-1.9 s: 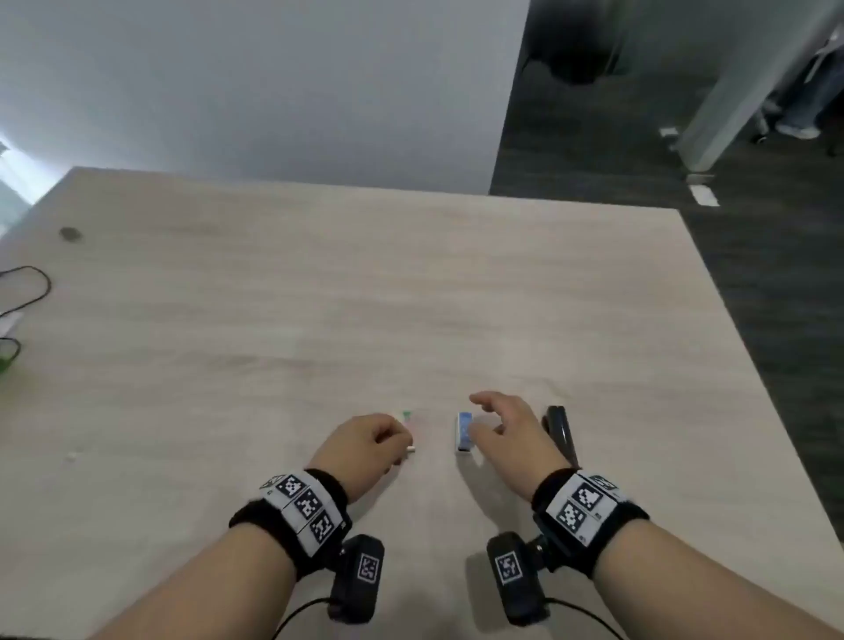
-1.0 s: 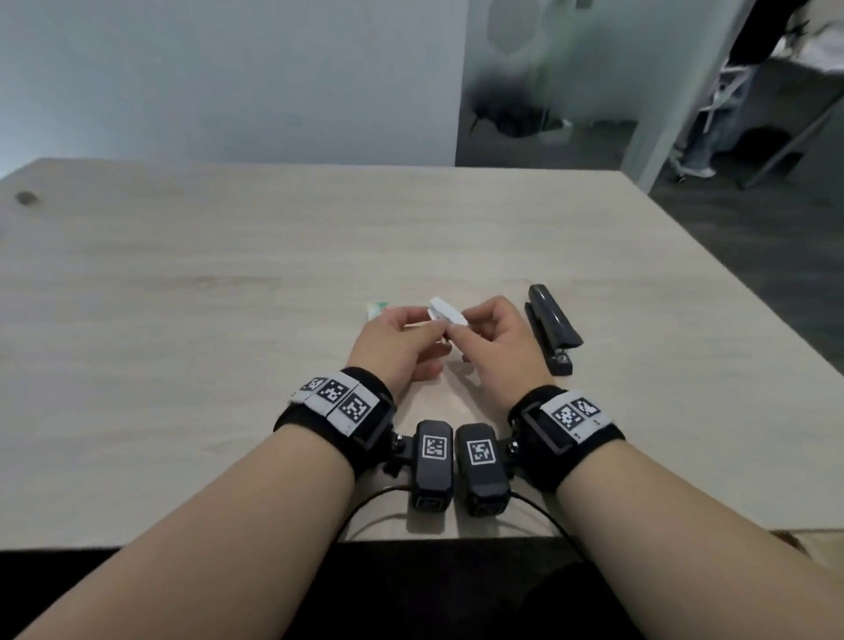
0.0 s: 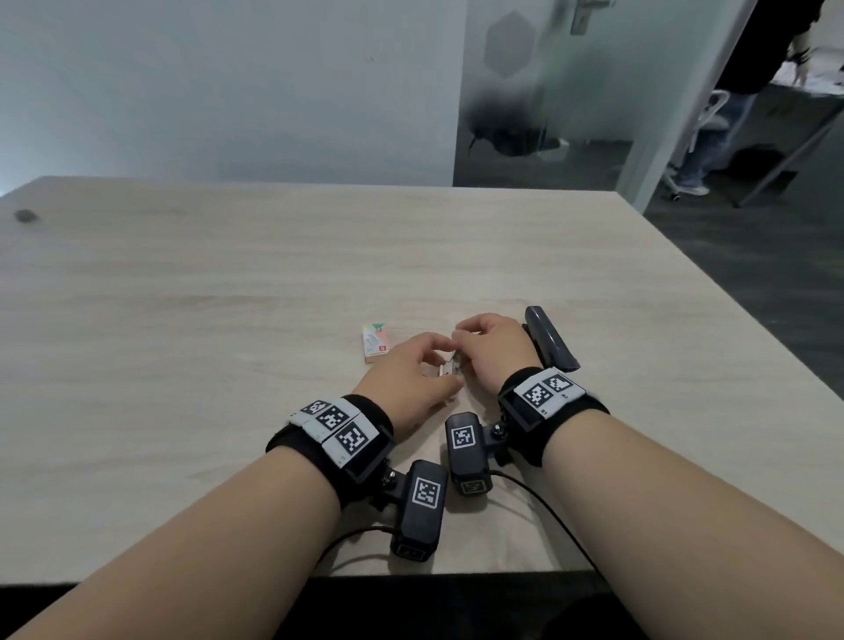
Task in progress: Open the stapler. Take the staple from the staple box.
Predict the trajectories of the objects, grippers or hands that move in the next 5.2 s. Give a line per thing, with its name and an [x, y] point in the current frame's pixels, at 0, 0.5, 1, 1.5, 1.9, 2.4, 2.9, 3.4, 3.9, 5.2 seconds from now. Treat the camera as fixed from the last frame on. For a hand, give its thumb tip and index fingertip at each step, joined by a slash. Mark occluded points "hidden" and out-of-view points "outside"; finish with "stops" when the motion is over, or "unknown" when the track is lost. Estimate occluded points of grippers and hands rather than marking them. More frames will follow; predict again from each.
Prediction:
small blue and white stapler: [451, 364] [453, 353] [433, 349] stops
large black stapler: [550, 340] [550, 340] [552, 342] [470, 328] [483, 336] [506, 361] [504, 371] [498, 373] stops
small cardboard staple box: [374, 340] [374, 340] [374, 340] [374, 340] [374, 340] [374, 340] [379, 353] [373, 348] [372, 343] [395, 363]
left hand: [460, 377]/[459, 348] [439, 372]/[452, 342] [423, 367]/[438, 343] [468, 335]/[477, 326] [450, 354]/[471, 360] [475, 374]/[501, 375] [372, 333]/[387, 333] [387, 342]/[385, 330] [391, 345]/[377, 333] [378, 348]/[380, 342]
right hand: [454, 330]/[451, 333] [485, 336]/[472, 342] [567, 357]/[564, 330] [475, 342]/[468, 311] [559, 276]/[553, 306] [537, 296]/[518, 310] [504, 313]/[508, 313] [511, 314]/[517, 306] [529, 330]/[520, 339] [392, 378]/[398, 351]

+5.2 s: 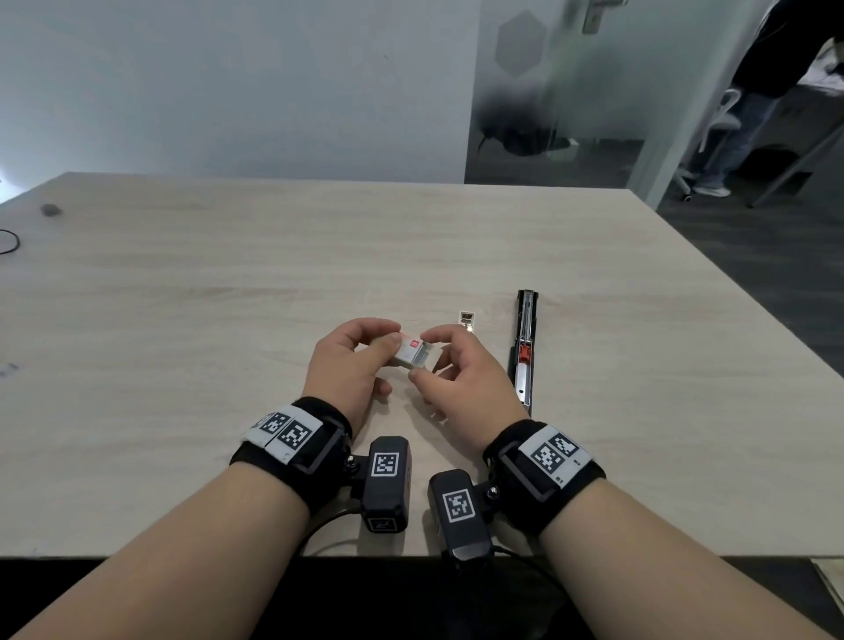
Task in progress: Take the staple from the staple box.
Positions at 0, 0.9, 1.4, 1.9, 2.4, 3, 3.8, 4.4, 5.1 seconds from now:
small cardboard staple box: [411, 351] [406, 348] [407, 345] [407, 345] [407, 346] [384, 343] [376, 343] stops
left hand: [397, 335]/[398, 329] [388, 331]/[387, 325] [391, 333]/[388, 328] [391, 334]/[389, 329] [391, 334]/[387, 329] [367, 329]/[366, 329] [428, 343]/[437, 345] [422, 352]/[413, 365] [406, 354]/[409, 350]
right hand: [411, 365]/[418, 338] [437, 349]/[431, 367] [427, 348]/[439, 367] [428, 345]/[436, 367] [427, 347]/[433, 363] [430, 349]/[437, 362] [420, 356]/[431, 367] [418, 362]/[417, 360] [438, 363]/[435, 364]

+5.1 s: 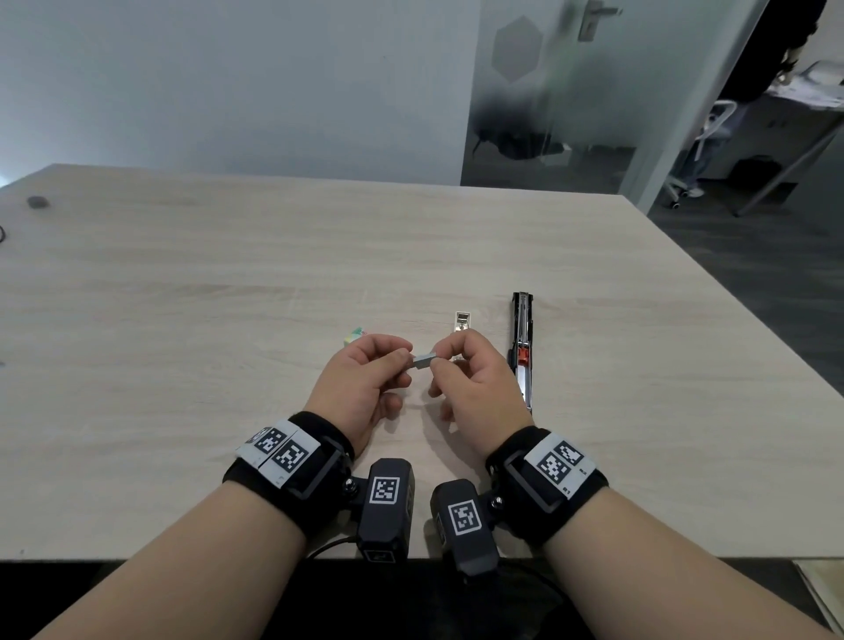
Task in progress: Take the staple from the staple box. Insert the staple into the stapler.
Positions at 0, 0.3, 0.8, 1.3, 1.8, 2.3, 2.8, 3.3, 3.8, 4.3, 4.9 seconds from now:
strip of metal staples: [423, 359] [488, 335] [533, 340] [525, 352] [497, 360] [501, 359] [505, 359] [527, 344] [524, 356] [523, 358] [519, 372]
left hand: [406, 355]/[409, 351] [413, 360]/[418, 354] [498, 362]/[501, 356] [487, 363]/[493, 354] [488, 365]/[488, 345] [494, 366]/[493, 352] [499, 367]/[500, 355] [488, 363]/[504, 356] [520, 385]/[521, 359] [519, 383]/[528, 355] [520, 384]/[522, 359]
right hand: [438, 364]/[436, 365] [494, 335]/[492, 332] [532, 347]/[529, 345] [527, 360]/[521, 356] [523, 354]/[530, 365] [500, 370]/[507, 370] [507, 366]/[512, 372] [538, 335]/[529, 348] [535, 340]/[528, 357] [533, 340]/[528, 356] [522, 342]/[525, 370]

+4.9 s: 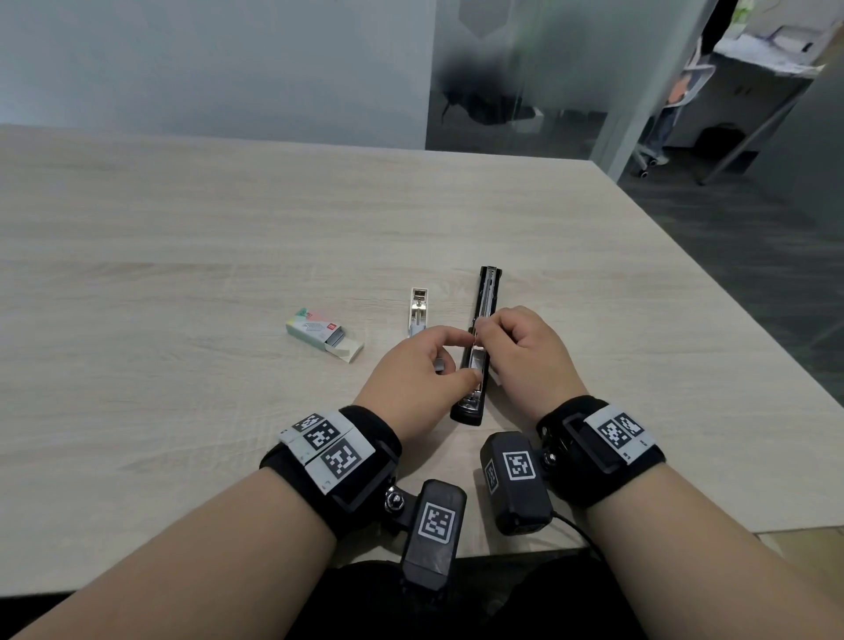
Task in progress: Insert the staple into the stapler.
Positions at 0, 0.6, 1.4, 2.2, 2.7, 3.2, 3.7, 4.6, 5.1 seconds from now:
small blue and white stapler: [418, 315] [418, 315] [418, 315] [418, 315] [418, 315] [411, 326] [411, 326] [413, 337] [421, 327]
short piece of metal staples: hidden hidden hidden [423, 319] [435, 308] [421, 332] [416, 335] hidden hidden
left hand: [478, 367]/[481, 340] [427, 362]/[453, 335] [448, 331]/[462, 354] [411, 307]/[427, 332] [401, 319]/[398, 324] [416, 350]/[413, 333] [415, 354]/[411, 336] [412, 349]/[407, 322] [426, 337]/[426, 318]
right hand: [482, 320]/[485, 351] [492, 320]/[486, 331] [459, 345]/[458, 351] [429, 319]/[428, 322] [440, 297]/[437, 310] [422, 321]/[418, 326] [417, 331]/[418, 337] [415, 343]/[422, 332] [433, 340]/[414, 345]

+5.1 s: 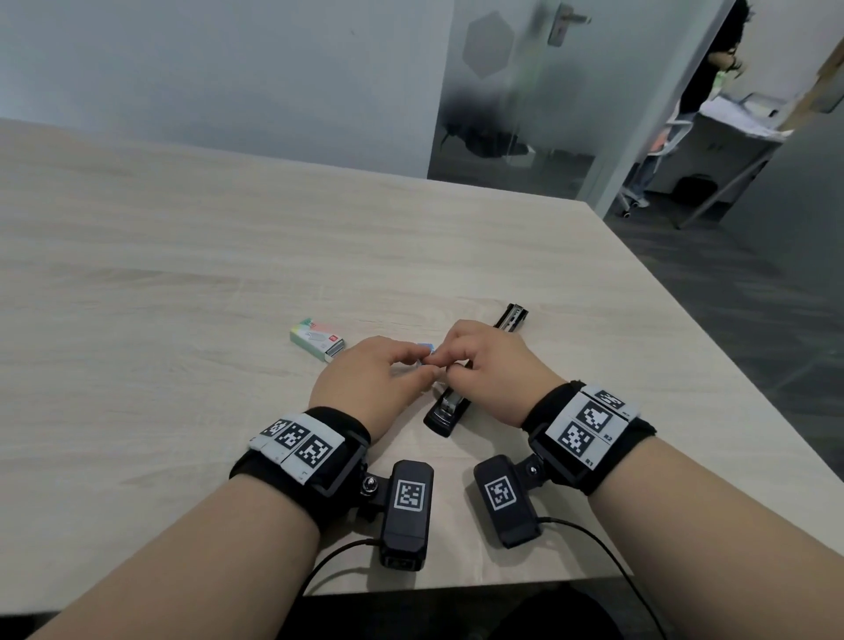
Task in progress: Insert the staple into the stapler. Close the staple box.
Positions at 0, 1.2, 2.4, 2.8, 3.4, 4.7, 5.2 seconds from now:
large black stapler: [472, 373] [486, 344] [468, 383] [466, 381] [476, 323] stops
small cardboard staple box: [318, 340] [318, 340] [318, 340] [327, 344] [339, 350] [383, 375] [387, 383]
left hand: [434, 363]/[433, 345] [467, 400]/[444, 404] [431, 398]/[451, 400] [359, 331]/[380, 317] [350, 358]/[354, 332] [407, 386]/[404, 367] [410, 400]/[416, 370]
right hand: [440, 367]/[421, 370] [501, 305]/[492, 304] [455, 372]/[459, 332] [441, 399]/[448, 333] [508, 320]/[504, 310] [411, 380]/[407, 367] [405, 389]/[406, 382]

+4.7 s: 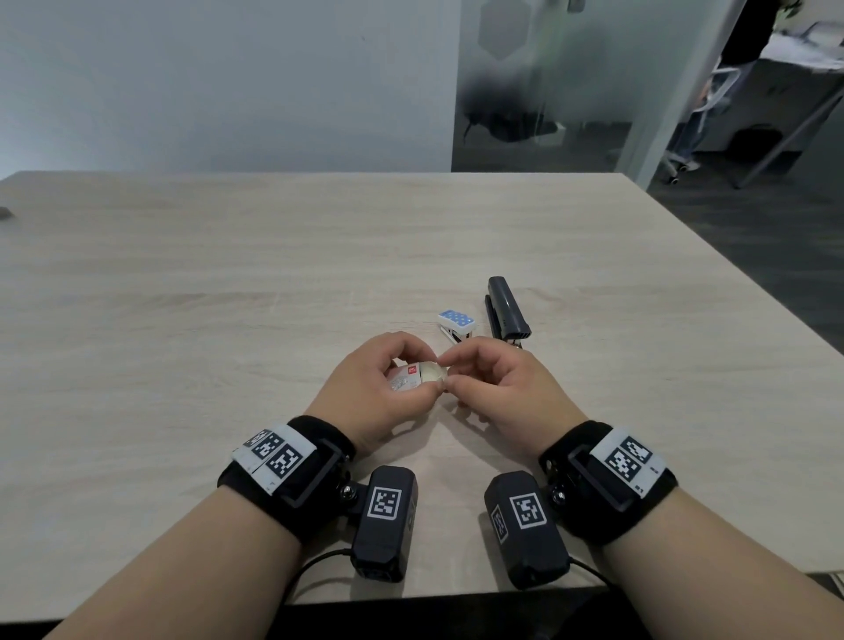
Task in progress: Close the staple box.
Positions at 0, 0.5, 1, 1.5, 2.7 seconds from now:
small cardboard staple box: [414, 376] [418, 383] [417, 385] [417, 387] [401, 335]
left hand: [440, 386]/[435, 367] [444, 400]/[448, 369] [446, 397]/[448, 372] [440, 402]/[452, 368] [396, 344]/[431, 309]
right hand: [444, 379]/[438, 366] [439, 388]/[439, 381] [440, 385]/[440, 384] [442, 387]/[442, 388] [509, 325]/[512, 308]

